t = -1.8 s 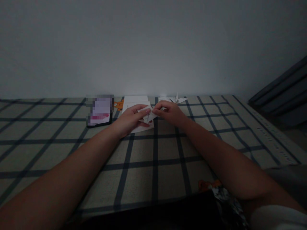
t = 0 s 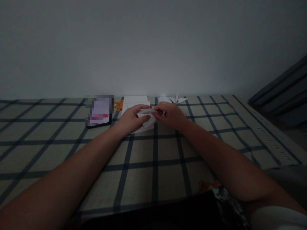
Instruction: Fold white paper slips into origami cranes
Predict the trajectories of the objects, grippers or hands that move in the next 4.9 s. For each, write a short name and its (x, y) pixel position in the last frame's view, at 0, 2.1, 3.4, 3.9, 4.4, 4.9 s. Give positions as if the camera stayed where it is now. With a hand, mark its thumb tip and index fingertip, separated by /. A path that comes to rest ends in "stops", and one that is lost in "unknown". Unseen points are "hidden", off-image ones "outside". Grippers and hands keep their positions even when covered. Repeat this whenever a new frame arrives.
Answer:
partly folded white paper crane: (148, 116) (145, 111) (146, 110) (147, 111) stops
right hand: (153, 114)/(155, 115) (155, 120)/(149, 119) (155, 117)/(151, 117) (154, 119)/(152, 118) (154, 116)/(153, 115) (154, 116)/(152, 114)

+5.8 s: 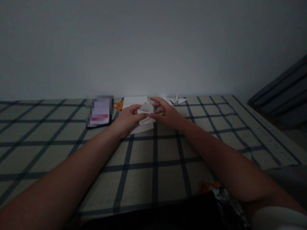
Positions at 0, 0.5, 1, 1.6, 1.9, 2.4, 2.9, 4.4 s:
left hand: (151, 115)/(149, 109) (150, 112)/(148, 112) (152, 118)/(147, 104) (148, 115)/(148, 105) (146, 114)/(147, 106) (146, 115)/(148, 106) (153, 116)/(152, 105) (151, 114)/(149, 103)
right hand: (149, 117)/(150, 100) (150, 116)/(149, 110) (155, 116)/(154, 117) (150, 113)/(148, 109) (152, 112)/(148, 108) (151, 115)/(147, 111) (148, 118)/(146, 111) (150, 115)/(146, 110)

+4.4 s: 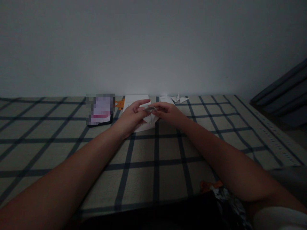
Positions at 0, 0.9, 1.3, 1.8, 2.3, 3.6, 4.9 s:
partly folded white paper crane: (150, 115) (150, 116) (150, 116) (150, 115) (150, 114) (150, 112) (147, 108)
left hand: (153, 113)/(151, 101) (153, 115)/(150, 101) (153, 115)/(151, 101) (155, 114)/(150, 102) (154, 118)/(149, 100) (154, 114)/(147, 99) (151, 110)/(137, 92)
right hand: (152, 113)/(148, 109) (152, 114)/(147, 109) (153, 116)/(147, 110) (152, 115)/(148, 110) (152, 114)/(148, 108) (153, 114)/(148, 104) (149, 113)/(152, 118)

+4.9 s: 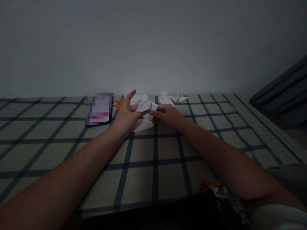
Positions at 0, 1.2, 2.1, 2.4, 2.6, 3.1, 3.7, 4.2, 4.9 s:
partly folded white paper crane: (146, 107) (144, 106) (149, 117) (150, 118) (149, 120) (149, 123) (148, 124) (148, 123) (148, 120)
left hand: (150, 110)/(135, 92) (148, 108)/(132, 91) (152, 119)/(152, 103) (154, 120)/(155, 106) (151, 109)/(151, 105) (151, 109)/(149, 111) (151, 109)/(149, 112) (150, 107)/(149, 109) (150, 108)/(149, 106)

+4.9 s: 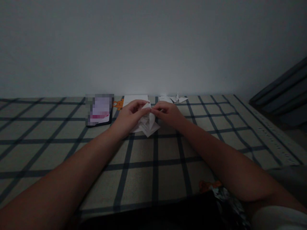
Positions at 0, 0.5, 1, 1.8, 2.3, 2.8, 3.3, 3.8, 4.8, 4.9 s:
partly folded white paper crane: (148, 121) (146, 112) (148, 114) (147, 113) (146, 115) (147, 115) (150, 119) (150, 119) (149, 111) (150, 110)
left hand: (151, 109)/(149, 107) (150, 111)/(149, 105) (150, 113)/(151, 108) (150, 110)/(150, 110) (150, 110)/(149, 109) (151, 112)/(150, 112) (154, 115)/(151, 117) (154, 115)/(151, 118) (143, 101)/(147, 106) (143, 100)/(147, 105)
right hand: (150, 111)/(151, 114) (151, 109)/(149, 105) (153, 108)/(152, 108) (151, 109)/(152, 109) (151, 110)/(151, 110) (151, 111)/(151, 109) (152, 109)/(153, 110) (152, 108)/(153, 110) (152, 108)/(154, 109) (153, 107)/(155, 108)

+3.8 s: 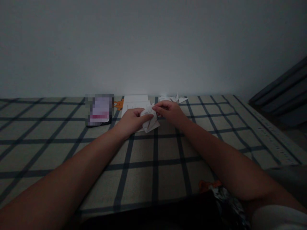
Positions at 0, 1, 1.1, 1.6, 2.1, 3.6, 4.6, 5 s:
partly folded white paper crane: (150, 119) (149, 111) (150, 110) (152, 111) (152, 112) (151, 117) (150, 121) (151, 123)
left hand: (153, 116)/(151, 118) (143, 101)/(147, 107) (142, 100)/(147, 105) (148, 103)/(151, 106) (148, 104)/(151, 110) (153, 111)/(147, 112) (151, 111)/(149, 114) (152, 112)/(150, 115)

